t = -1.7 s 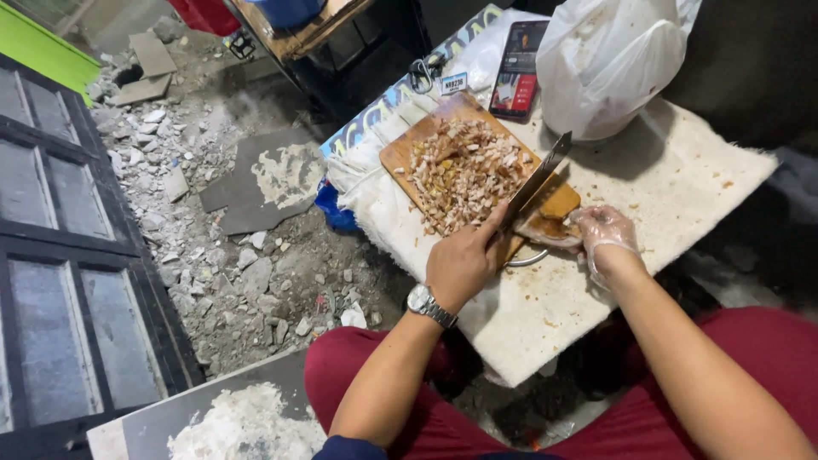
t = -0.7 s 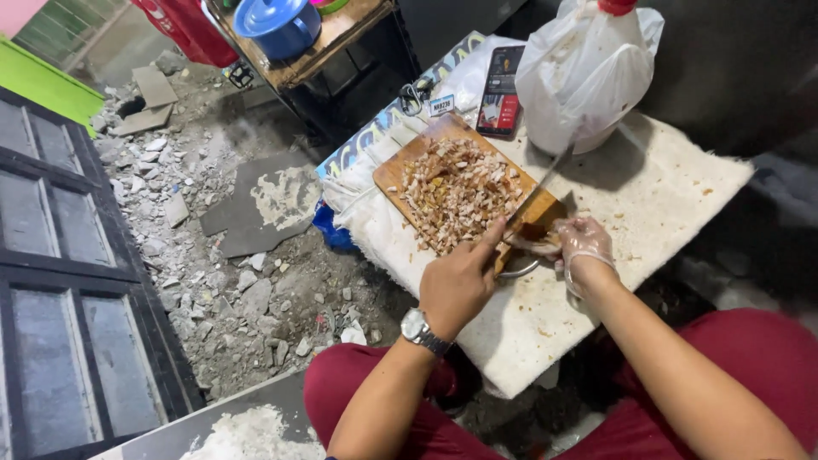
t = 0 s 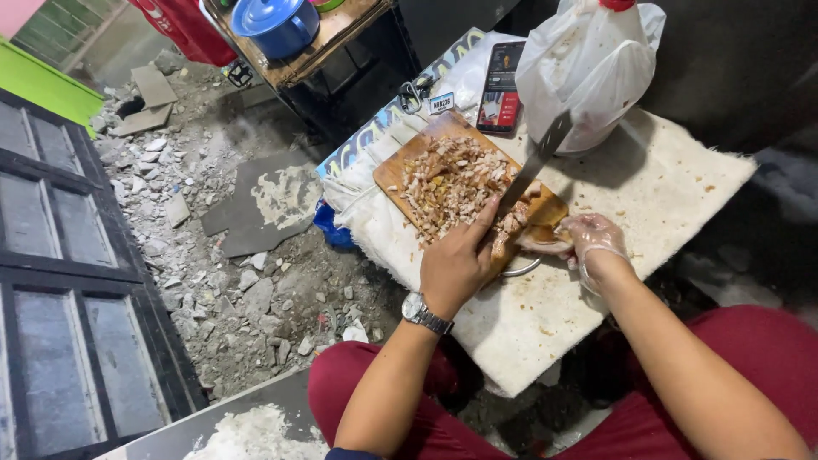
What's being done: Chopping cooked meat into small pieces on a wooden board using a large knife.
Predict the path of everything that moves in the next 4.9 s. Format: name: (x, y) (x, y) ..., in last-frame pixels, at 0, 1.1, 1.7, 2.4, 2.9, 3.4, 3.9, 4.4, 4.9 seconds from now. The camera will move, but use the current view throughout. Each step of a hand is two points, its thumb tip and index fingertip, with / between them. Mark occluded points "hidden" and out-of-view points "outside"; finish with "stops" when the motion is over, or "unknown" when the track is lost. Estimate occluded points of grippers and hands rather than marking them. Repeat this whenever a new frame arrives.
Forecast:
large steel cleaver: (530, 166) (456, 216) (445, 197) (488, 210) (528, 179) (508, 196) (485, 179) (427, 184) (469, 209)
chunk of cooked meat: (544, 240) (556, 188) (567, 196) (569, 214) (549, 244) (547, 245) (558, 234) (572, 243) (565, 242)
left hand: (493, 237)/(495, 199) (426, 255)/(424, 226) (418, 257)/(416, 219) (460, 269)/(462, 236) (488, 252)/(495, 219) (482, 244)/(489, 211) (460, 244)/(457, 211) (419, 248)/(415, 212) (444, 246)/(449, 215)
right hand: (565, 226)/(569, 226) (572, 174)/(576, 183) (580, 180)/(582, 177) (586, 202)/(591, 199) (561, 232)/(565, 230) (559, 228)/(565, 228) (560, 240)/(576, 208) (565, 263)/(589, 232) (560, 307)/(562, 295)

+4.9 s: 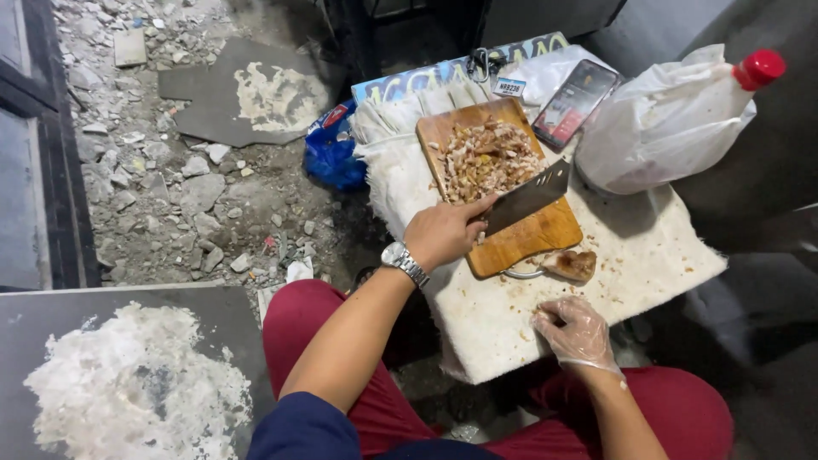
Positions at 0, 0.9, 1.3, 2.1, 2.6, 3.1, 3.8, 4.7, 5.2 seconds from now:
large steel cleaver: (521, 199) (556, 196) (560, 213) (577, 210) (586, 200) (598, 176) (582, 206) (599, 183) (596, 183)
chunk of cooked meat: (567, 264) (560, 263) (554, 251) stops
left hand: (483, 223)/(495, 197) (507, 239)/(519, 207) (511, 246)/(530, 217) (528, 237)/(549, 212) (530, 236)/(553, 208) (523, 225)/(546, 197) (522, 231)/(546, 209) (532, 232)/(552, 202) (532, 230)/(552, 201)
right hand: (539, 319)/(543, 309) (564, 259)/(587, 251) (557, 250)/(582, 240) (561, 247)/(582, 237) (563, 249)/(583, 240) (566, 250)/(584, 240) (564, 249)/(582, 240) (567, 247)/(585, 240) (571, 244)/(583, 239)

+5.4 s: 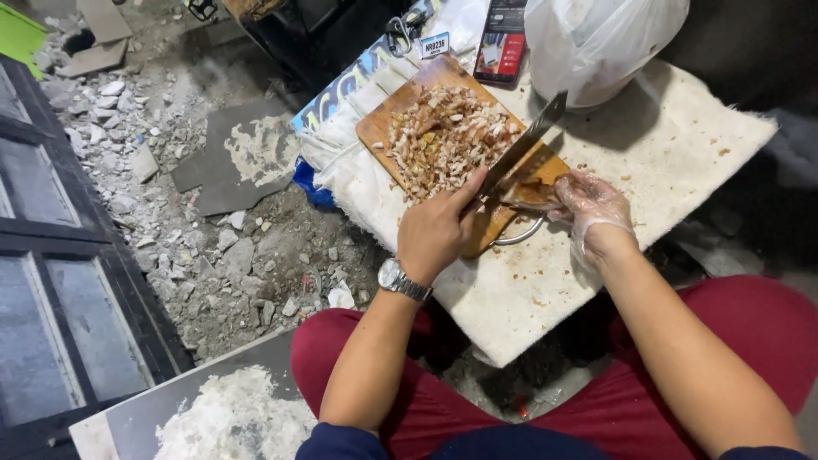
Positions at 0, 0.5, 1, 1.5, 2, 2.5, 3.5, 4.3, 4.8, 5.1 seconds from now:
large steel cleaver: (520, 146) (524, 102) (532, 143) (558, 101) (565, 95) (543, 129) (562, 103) (543, 128) (538, 125) (536, 148)
left hand: (479, 202)/(487, 166) (475, 196)/(478, 156) (494, 209)/(498, 169) (495, 214)/(496, 170) (498, 208)/(505, 165) (495, 211)/(503, 169) (506, 206)/(509, 163) (497, 207)/(501, 166) (491, 206)/(495, 166) (497, 211)/(506, 171)
right hand: (558, 183)/(572, 173) (561, 181)/(570, 175) (569, 183)/(579, 180) (554, 184)/(564, 182) (560, 177)/(570, 180) (556, 171)/(563, 178) stops

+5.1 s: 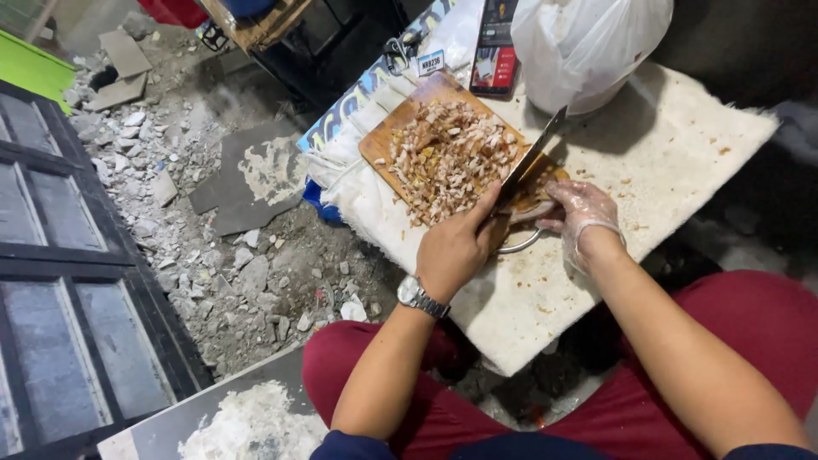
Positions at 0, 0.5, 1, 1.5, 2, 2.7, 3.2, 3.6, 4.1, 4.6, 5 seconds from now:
large steel cleaver: (529, 158) (531, 161) (522, 158) (530, 138) (527, 109) (525, 148) (518, 135) (525, 146) (529, 122) (526, 156) (531, 163)
chunk of cooked meat: (532, 207) (536, 208) (535, 207) (535, 208) (538, 206) (539, 207) (543, 205) (548, 205) (544, 201) stops
left hand: (495, 222)/(501, 183) (496, 222)/(503, 182) (485, 220)/(493, 182) (492, 218)/(495, 178) (487, 213)/(483, 172) (493, 218)/(492, 176) (491, 218)/(486, 178) (496, 221)/(495, 179) (492, 210)/(488, 169) (499, 220)/(498, 179) (506, 228)/(504, 185)
right hand: (547, 185)/(560, 183) (548, 182)/(560, 184) (548, 183)/(562, 184) (545, 181)/(557, 181) (548, 182)/(559, 182) (554, 186)/(565, 187) (545, 198)/(564, 187) (543, 202)/(566, 187) (537, 199)/(563, 186) (533, 201)/(562, 184) (531, 205)/(560, 189)

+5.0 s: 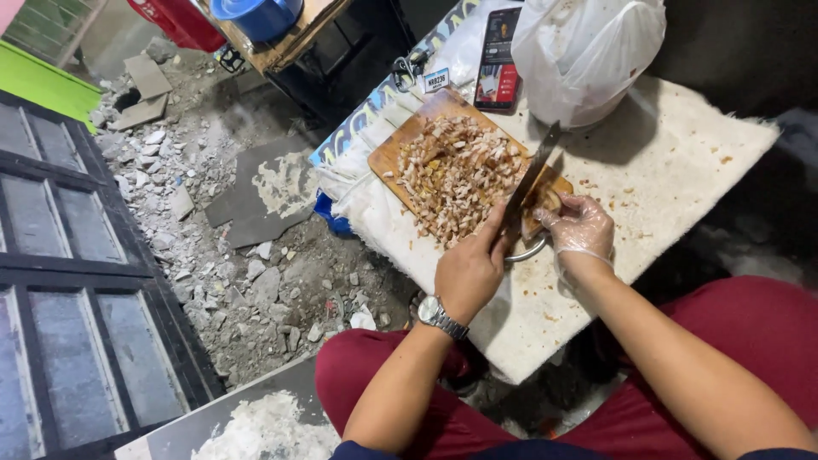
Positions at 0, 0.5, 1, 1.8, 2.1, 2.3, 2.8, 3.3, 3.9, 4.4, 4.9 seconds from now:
large steel cleaver: (529, 175) (527, 171) (543, 170) (543, 162) (543, 166) (528, 155) (492, 147) (465, 176) (436, 173) (432, 176) (496, 196)
chunk of cooked meat: (539, 213) (537, 211) (545, 212) (545, 206) (545, 207) (541, 207) (540, 223) (501, 226) (501, 226) (486, 212) (533, 220)
left hand: (507, 237)/(504, 196) (504, 233)/(506, 195) (503, 217)/(516, 184) (498, 212)/(512, 178) (496, 216)/(509, 185) (487, 204)/(499, 168) (455, 221)/(453, 182) (437, 242)/(436, 204) (417, 240)/(415, 201) (413, 244)/(416, 205) (468, 252)/(473, 214)
right hand: (532, 215)/(560, 199) (534, 212)/(563, 198) (532, 215)/(561, 200) (526, 211)/(549, 202) (533, 209)/(561, 196) (535, 209)/(564, 196) (537, 212)/(560, 193) (557, 275)/(564, 253) (490, 258)/(498, 255) (511, 200)/(505, 190) (545, 205)/(564, 195)

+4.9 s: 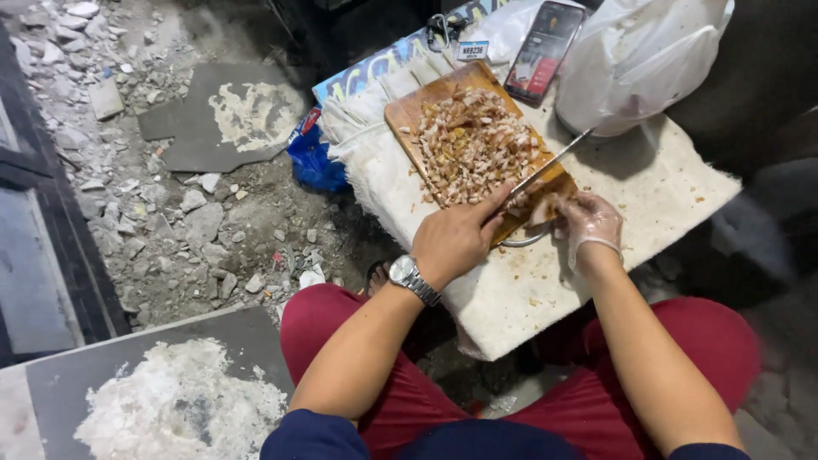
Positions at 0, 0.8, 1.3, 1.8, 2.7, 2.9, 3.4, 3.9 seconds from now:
large steel cleaver: (543, 171) (572, 154) (597, 140) (585, 159) (592, 135) (579, 158) stops
chunk of cooked meat: (547, 208) (546, 209) (551, 204) (559, 197) stops
left hand: (499, 220)/(511, 185) (523, 214)/(535, 179) (539, 198)/(556, 163) (527, 196)/(549, 167) (530, 190)/(550, 156) (525, 198)/(546, 169) (522, 197)/(545, 171) (514, 201)/(535, 172)
right hand: (548, 199)/(564, 195) (536, 207)/(557, 213) (542, 203)/(559, 209) stops

